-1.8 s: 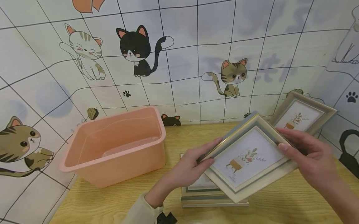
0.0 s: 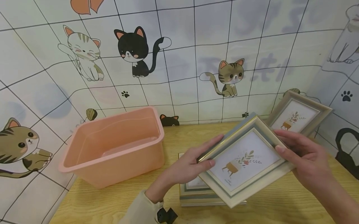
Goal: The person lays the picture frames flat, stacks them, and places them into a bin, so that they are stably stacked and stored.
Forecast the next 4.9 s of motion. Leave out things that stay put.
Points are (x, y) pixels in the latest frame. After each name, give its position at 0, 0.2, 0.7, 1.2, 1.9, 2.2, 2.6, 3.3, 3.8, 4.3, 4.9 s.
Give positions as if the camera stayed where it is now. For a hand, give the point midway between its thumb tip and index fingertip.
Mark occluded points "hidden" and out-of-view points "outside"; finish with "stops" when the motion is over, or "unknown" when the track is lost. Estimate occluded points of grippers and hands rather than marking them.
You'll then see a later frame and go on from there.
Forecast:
cream and blue picture frame with gold trim: (245, 160) (245, 161) (242, 164) (242, 154) (213, 156) (210, 159) (211, 165) (211, 167) stops
left hand: (222, 148) (221, 150) (219, 152) (210, 148) (187, 137) (185, 138) (188, 146) (188, 148) stops
right hand: (279, 140) (278, 140) (275, 141) (278, 136) (245, 148) (240, 153) (240, 160) (240, 163) (265, 142) (336, 87) (316, 95)

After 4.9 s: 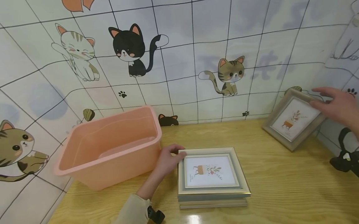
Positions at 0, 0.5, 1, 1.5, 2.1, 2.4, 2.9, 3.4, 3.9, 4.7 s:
silver-taupe picture frame: (294, 119) (295, 119) (292, 121) (281, 119) (249, 140) (237, 148) (226, 161) (228, 163) (231, 157) (234, 150)
left hand: (188, 152) (188, 151) (188, 151) (192, 145) (197, 127) (202, 126) (215, 136) (217, 143) (216, 145) (209, 145)
right hand: (318, 93) (316, 94) (316, 98) (316, 100) (279, 116) (263, 122) (252, 130) (254, 131) (261, 130) (267, 127)

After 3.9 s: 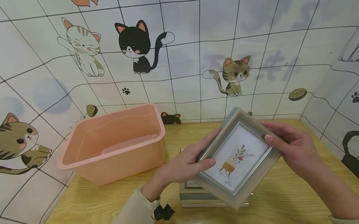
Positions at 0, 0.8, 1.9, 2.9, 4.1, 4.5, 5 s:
silver-taupe picture frame: (236, 157) (238, 150) (238, 150) (216, 164) (213, 165) stops
left hand: (220, 144) (213, 144) (209, 144) (193, 139) (191, 146) (189, 144) (188, 144)
right hand: (266, 130) (272, 129) (273, 129) (251, 165) (248, 169) (255, 159) (237, 133)

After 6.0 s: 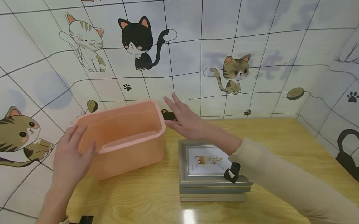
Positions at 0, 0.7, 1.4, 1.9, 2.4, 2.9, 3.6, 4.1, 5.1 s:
pink plastic bin: (122, 138) (117, 139) (131, 132) (145, 127) (158, 125) (175, 122) (197, 119) (199, 119) (201, 119)
left hand: (90, 133) (70, 138) (87, 131) (105, 127) (123, 125) (138, 118) (163, 115) (165, 113) (167, 114)
right hand: (167, 109) (142, 119) (161, 113) (175, 111) (188, 109) (205, 109) (230, 107) (234, 106) (236, 106)

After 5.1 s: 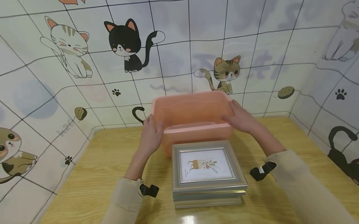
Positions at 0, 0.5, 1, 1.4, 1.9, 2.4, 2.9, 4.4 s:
left hand: (158, 118) (164, 126) (172, 147) (181, 149) (180, 150) (180, 154) stops
right hand: (228, 107) (234, 106) (231, 141) (229, 149) (227, 152) (229, 153) (230, 153) (231, 152)

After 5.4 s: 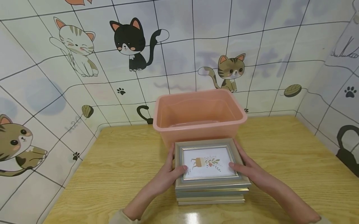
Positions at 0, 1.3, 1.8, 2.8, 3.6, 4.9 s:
cream and blue picture frame with gold trim: (212, 192) (212, 197) (213, 199) (216, 200) (219, 201) (219, 174)
silver-taupe picture frame: (209, 163) (208, 167) (210, 169) (213, 170) (215, 168) (214, 135)
stack of pale picture frames: (211, 200) (211, 201) (212, 203) (213, 204) (217, 205) (218, 182)
left hand: (181, 153) (180, 156) (180, 156) (184, 156) (183, 156) (175, 126)
right hand: (235, 150) (236, 153) (238, 155) (244, 159) (247, 155) (251, 119)

